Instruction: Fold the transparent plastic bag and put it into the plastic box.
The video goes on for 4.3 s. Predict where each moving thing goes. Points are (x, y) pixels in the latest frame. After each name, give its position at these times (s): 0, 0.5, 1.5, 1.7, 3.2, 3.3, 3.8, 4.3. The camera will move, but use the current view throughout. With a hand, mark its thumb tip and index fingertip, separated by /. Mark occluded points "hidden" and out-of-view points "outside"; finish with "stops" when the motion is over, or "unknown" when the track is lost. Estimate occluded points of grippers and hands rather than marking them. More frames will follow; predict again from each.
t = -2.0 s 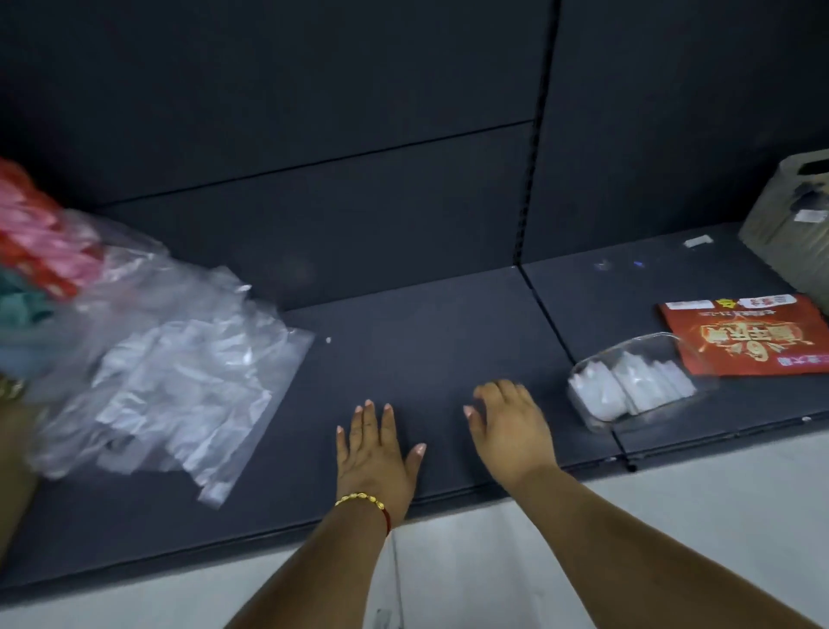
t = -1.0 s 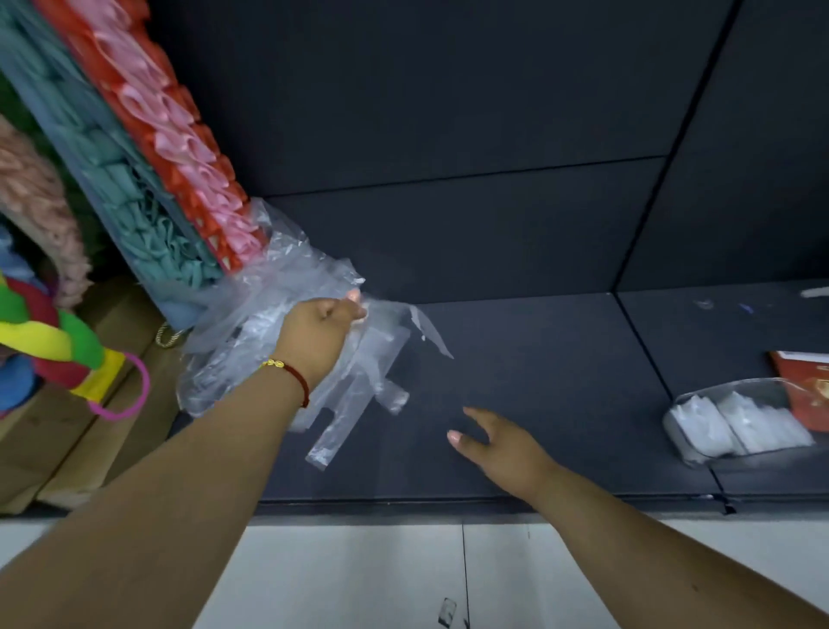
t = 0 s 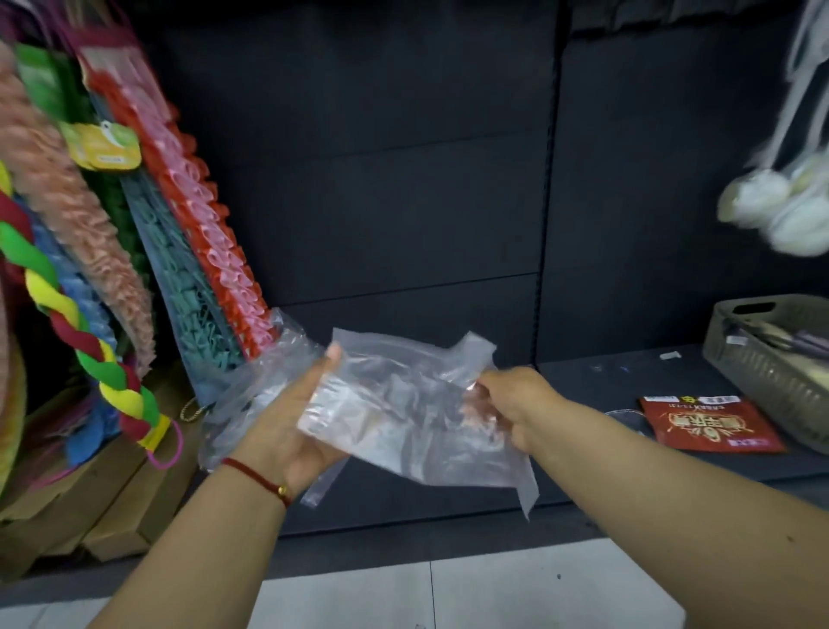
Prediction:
transparent plastic bag: (414, 412) (430, 467) (423, 426) (420, 414) (419, 411) (419, 418) (422, 468) (436, 467)
left hand: (347, 352)/(381, 368) (351, 426)/(357, 414) (345, 389)/(351, 407) (337, 380)/(346, 404) (347, 407)/(343, 409) (345, 403)/(337, 409) (385, 399)/(383, 378) (410, 385)/(425, 385)
right hand: (477, 383)/(471, 397) (497, 385)/(493, 417) (486, 374)/(491, 389) (493, 356)/(495, 376) (485, 396)/(484, 398) (482, 409)/(488, 415) (433, 484)/(432, 476) (426, 460)/(434, 457)

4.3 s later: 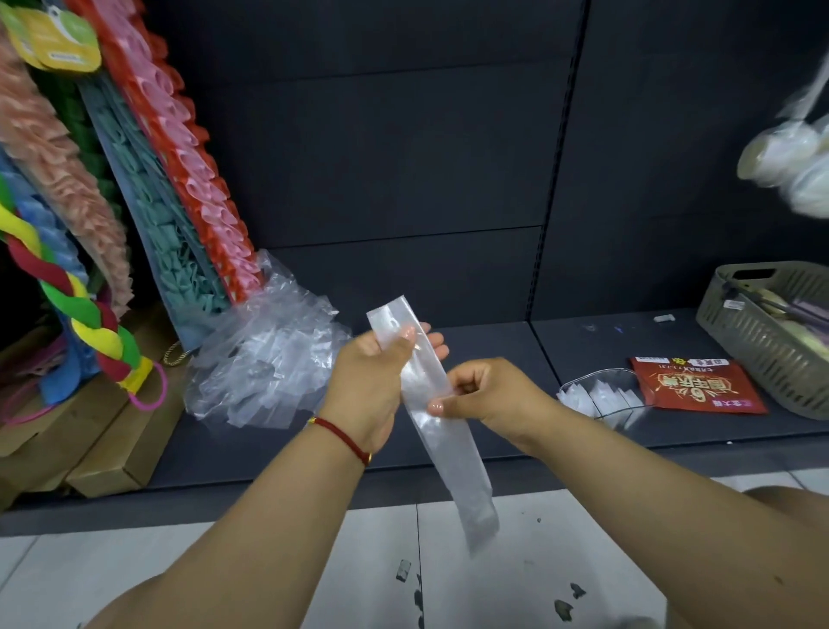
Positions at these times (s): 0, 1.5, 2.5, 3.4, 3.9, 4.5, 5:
transparent plastic bag: (435, 415) (465, 410) (443, 396) (428, 348) (445, 355) (444, 368) (442, 365)
left hand: (411, 331)/(428, 331) (403, 308)/(454, 336) (443, 361)/(452, 340) (428, 355)/(427, 376) (450, 382)/(440, 390) (451, 380)/(445, 390) (435, 359)/(433, 374)
right hand: (425, 408)/(434, 405) (460, 346)/(458, 365) (443, 361)/(457, 370) (473, 317)/(459, 369) (452, 363)/(443, 379) (450, 386)/(467, 302) (450, 357)/(462, 345)

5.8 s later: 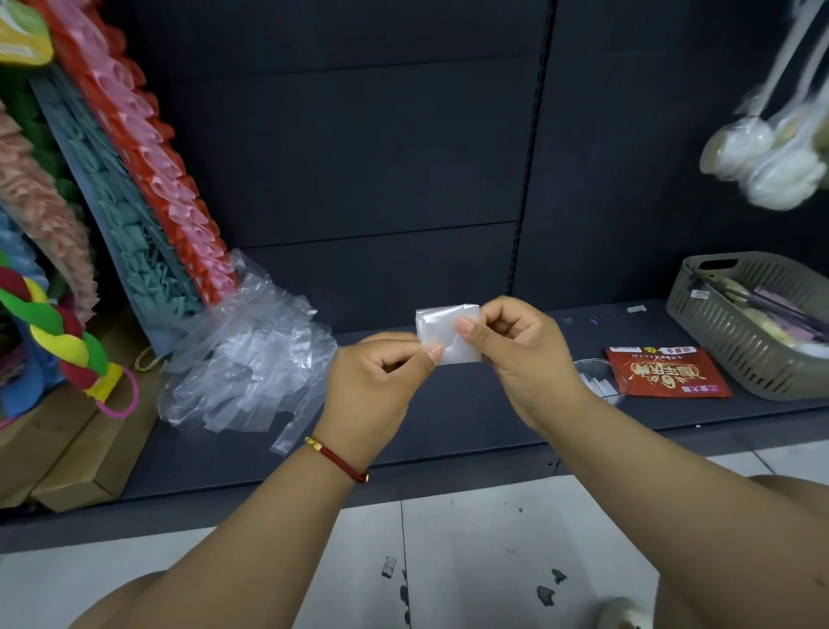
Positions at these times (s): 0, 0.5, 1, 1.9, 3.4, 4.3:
transparent plastic bag: (448, 333) (489, 351) (591, 337) (626, 348) (602, 383) hidden
left hand: (432, 346)/(435, 363) (475, 326)/(484, 336) (595, 313)/(603, 317) (598, 381)/(584, 349) (602, 409)/(589, 366) (351, 425)/(327, 398)
right hand: (457, 320)/(470, 336) (492, 328)/(503, 311) (588, 318)/(603, 322) (645, 343)/(645, 356) (611, 365)/(616, 382) (371, 442)/(386, 424)

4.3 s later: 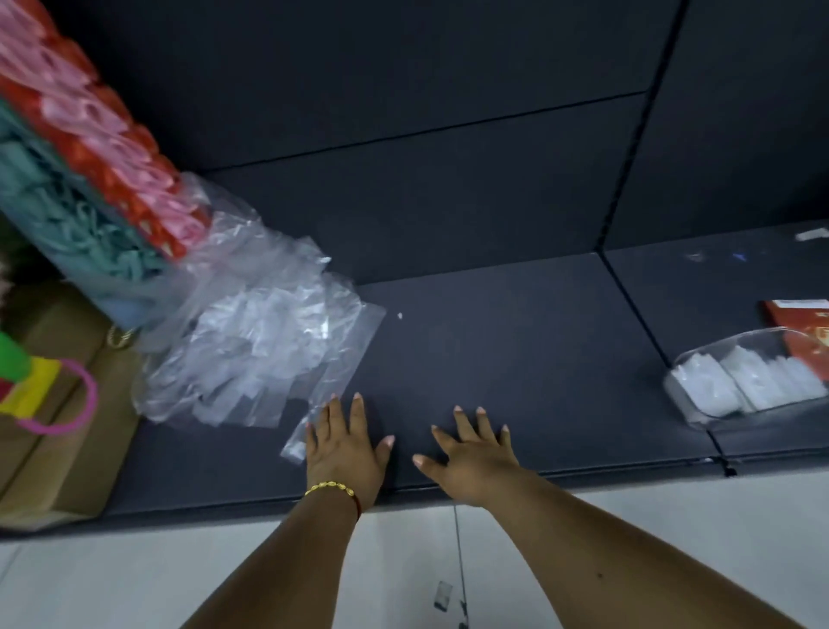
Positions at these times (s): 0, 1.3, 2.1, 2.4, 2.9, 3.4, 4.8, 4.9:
crumpled transparent plastic bag: hidden (426, 338) (517, 283) (669, 458) (724, 555) (684, 614) (354, 600) (330, 598)
left hand: (386, 428)/(351, 388) (423, 388)/(417, 371) (448, 312)/(453, 268) (483, 377)/(549, 331) (396, 529)/(395, 481) (398, 417)/(420, 522) (101, 347)/(124, 413) (10, 390)/(71, 427)
right hand: (415, 457)/(434, 421) (452, 427)/(463, 391) (575, 180)/(573, 161) (618, 279)/(589, 260) outside outside outside/(611, 449) outside/(575, 458)

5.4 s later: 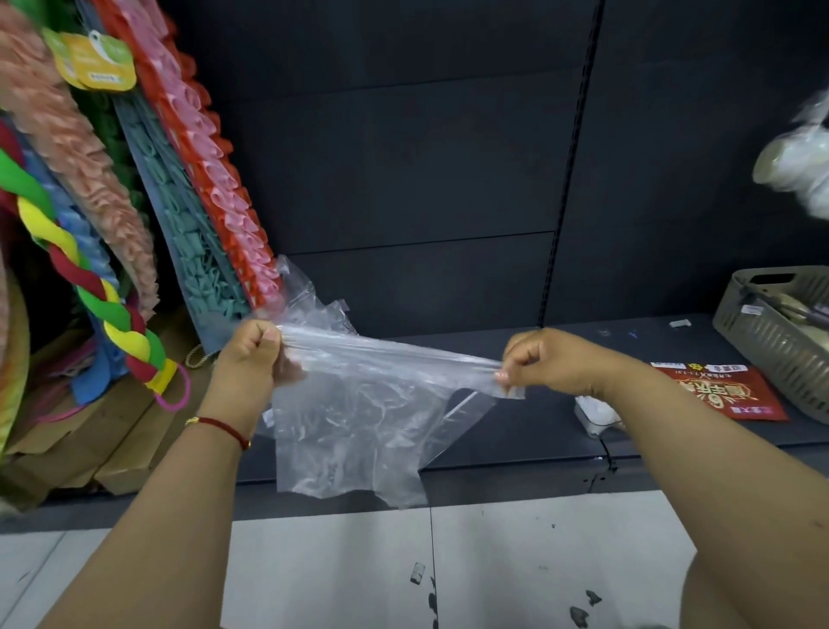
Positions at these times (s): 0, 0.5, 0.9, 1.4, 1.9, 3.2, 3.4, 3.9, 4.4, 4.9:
crumpled transparent plastic bag: (369, 405) (352, 393) (405, 378) (450, 403) (419, 399) (399, 359) (402, 373) (431, 377) (431, 375) (422, 362)
left hand: (270, 327)/(280, 345) (259, 321)/(272, 334) (304, 348)/(309, 343) (363, 330)/(376, 328) (311, 340)/(325, 349) (298, 288)/(308, 307) (283, 289)/(298, 308) (351, 343)/(344, 340) (351, 360)/(352, 333) (336, 321)/(344, 331)
right hand: (488, 383)/(506, 395) (452, 375)/(451, 390) (434, 367)/(437, 380) (456, 352)/(468, 366) (499, 321)/(489, 319) (444, 365)/(439, 341) (458, 345)/(462, 353) (493, 321)/(514, 306) (486, 349)/(483, 318) (491, 321)/(494, 333)

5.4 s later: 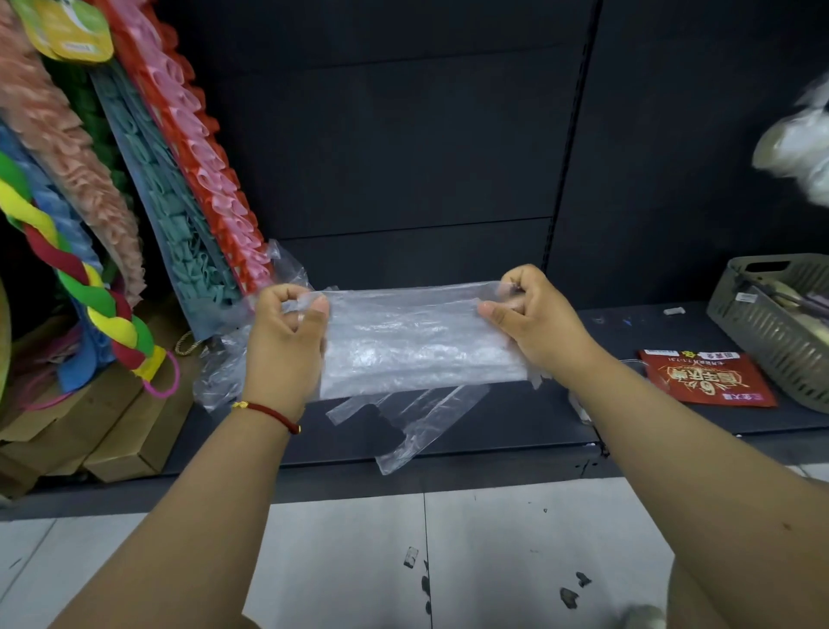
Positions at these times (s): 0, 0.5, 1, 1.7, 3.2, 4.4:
crumpled transparent plastic bag: (414, 340) (405, 332) (409, 329) (406, 333) (441, 393) (439, 371)
left hand: (320, 294)/(311, 293) (333, 327)/(293, 277) (329, 330)/(336, 315) (332, 333)/(332, 318) (416, 324)/(395, 336) (421, 335)/(427, 338)
right hand: (478, 298)/(498, 294) (479, 321)/(490, 258) (486, 315)/(478, 310) (476, 325)/(471, 313) (417, 379)/(421, 368) (437, 325)/(418, 328)

